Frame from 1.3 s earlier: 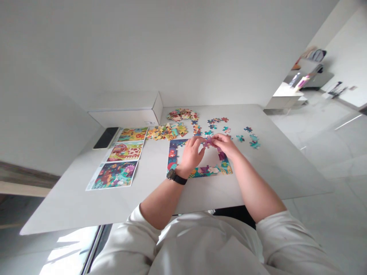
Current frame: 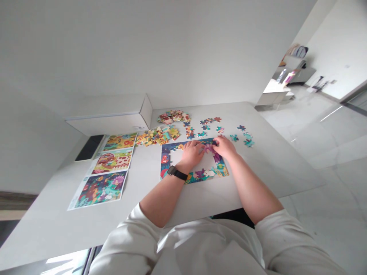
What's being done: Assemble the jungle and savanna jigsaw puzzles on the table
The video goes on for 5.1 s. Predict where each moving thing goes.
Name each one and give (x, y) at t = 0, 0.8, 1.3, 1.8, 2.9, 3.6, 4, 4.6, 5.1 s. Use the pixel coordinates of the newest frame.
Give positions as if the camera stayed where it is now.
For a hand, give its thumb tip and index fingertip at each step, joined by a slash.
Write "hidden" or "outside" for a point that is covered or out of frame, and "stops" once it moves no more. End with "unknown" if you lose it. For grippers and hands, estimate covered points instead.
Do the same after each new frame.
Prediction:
teal and pink puzzle piece: (220, 130) (220, 130) (220, 130) (220, 130) (220, 130) (220, 130) (220, 128) (203, 140) (193, 147)
left hand: (203, 151)/(205, 147) (203, 151)/(203, 146) (203, 144)/(204, 137) (163, 149)/(165, 146) (166, 149)/(168, 148) (162, 143)/(166, 142) (162, 144)/(165, 141) (179, 147)/(176, 134) (193, 147)/(189, 150)
right hand: (213, 146)/(212, 141) (211, 146)/(208, 146) (210, 146)/(207, 146) (218, 142)/(214, 141) (224, 139)/(222, 137) (220, 133)/(222, 131) (221, 132)/(223, 131) (204, 141)/(206, 136) (195, 149)/(194, 142)

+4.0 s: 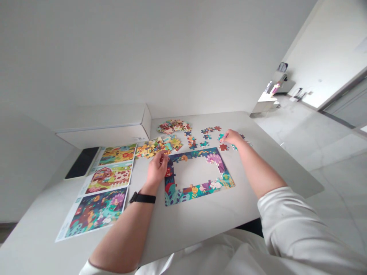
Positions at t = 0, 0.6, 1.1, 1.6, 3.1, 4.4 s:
teal and pink puzzle piece: (221, 137) (208, 151) (199, 158) (200, 156) (204, 162) (210, 165)
left hand: (166, 156)/(168, 153) (184, 159)/(181, 146) (199, 158)/(194, 161) (200, 159)/(194, 158) (203, 164)/(203, 158) (207, 166)/(208, 161)
right hand: (222, 141)/(224, 139) (209, 152)/(210, 146) (200, 160)/(199, 153) (203, 156)/(207, 158) (214, 148)/(215, 152) (216, 163)/(215, 157)

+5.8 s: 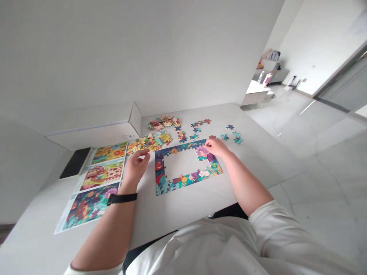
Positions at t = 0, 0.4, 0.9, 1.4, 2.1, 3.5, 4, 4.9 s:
left hand: (149, 154)/(149, 152) (155, 157)/(155, 155) (157, 159)/(158, 156) (157, 159)/(158, 156) (157, 160)/(158, 156) (158, 160)/(159, 156) (159, 161)/(159, 155) (162, 165)/(160, 155)
right hand: (206, 147)/(205, 148) (207, 145)/(205, 147) (205, 147)/(204, 149) (206, 146)/(205, 148) (213, 143)/(210, 142) (216, 143)/(209, 136) (209, 149)/(203, 144) (207, 153)/(203, 145)

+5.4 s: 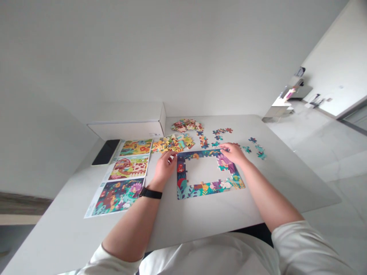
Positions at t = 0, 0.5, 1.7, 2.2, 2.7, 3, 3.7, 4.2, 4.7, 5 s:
orange and yellow puzzle piece: (203, 139) (203, 139) (210, 157) (202, 164) (203, 166) (202, 175) (201, 178) stops
left hand: (175, 157)/(177, 155) (176, 156)/(178, 155) (201, 161)/(198, 161) (203, 167)/(196, 162) (196, 165)/(193, 159) (195, 171)/(194, 166) (200, 180)/(198, 175) (200, 180)/(199, 175) (198, 180)/(198, 177) (193, 167)/(192, 165)
right hand: (221, 150)/(218, 147) (207, 142)/(204, 137) (213, 157)/(215, 155) (205, 165)/(209, 162) (206, 167)/(209, 164) (204, 174)/(206, 171) (205, 176)/(204, 173) (206, 178)/(203, 174) (206, 179)/(203, 176) (205, 175)/(204, 175)

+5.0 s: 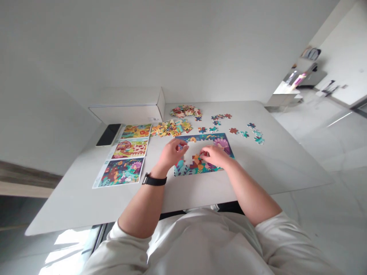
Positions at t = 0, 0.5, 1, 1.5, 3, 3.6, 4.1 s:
orange and navy puzzle piece: (202, 130) (202, 130) (202, 130) (202, 130) (193, 147) (192, 144) (194, 144)
left hand: (189, 148)/(187, 147) (167, 132)/(168, 136) (169, 133)/(173, 138) (171, 133)/(173, 138) (188, 143)/(187, 144) (190, 144)/(186, 147) (192, 146)/(187, 148)
right hand: (201, 157)/(200, 157) (207, 149)/(205, 150) (215, 144)/(213, 142) (205, 133)/(201, 127) (197, 149)/(197, 143) (197, 145)/(199, 144) (197, 145)/(199, 144)

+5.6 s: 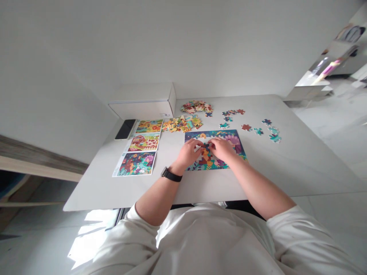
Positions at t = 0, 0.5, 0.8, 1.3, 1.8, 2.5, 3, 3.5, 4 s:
left hand: (201, 148)/(203, 146) (202, 154)/(204, 153) (203, 155)/(205, 154) (198, 147)/(200, 144) (201, 146)/(204, 146) (192, 139)/(190, 133) (188, 136)/(184, 130) (185, 135)/(182, 131) (184, 135)/(181, 132)
right hand: (210, 147)/(208, 144) (209, 150)/(207, 148) (209, 150)/(208, 148) (215, 142)/(212, 141) (207, 149)/(203, 148) (215, 140)/(211, 139) (233, 127)/(231, 126) (238, 112)/(236, 111) (234, 118)/(232, 114)

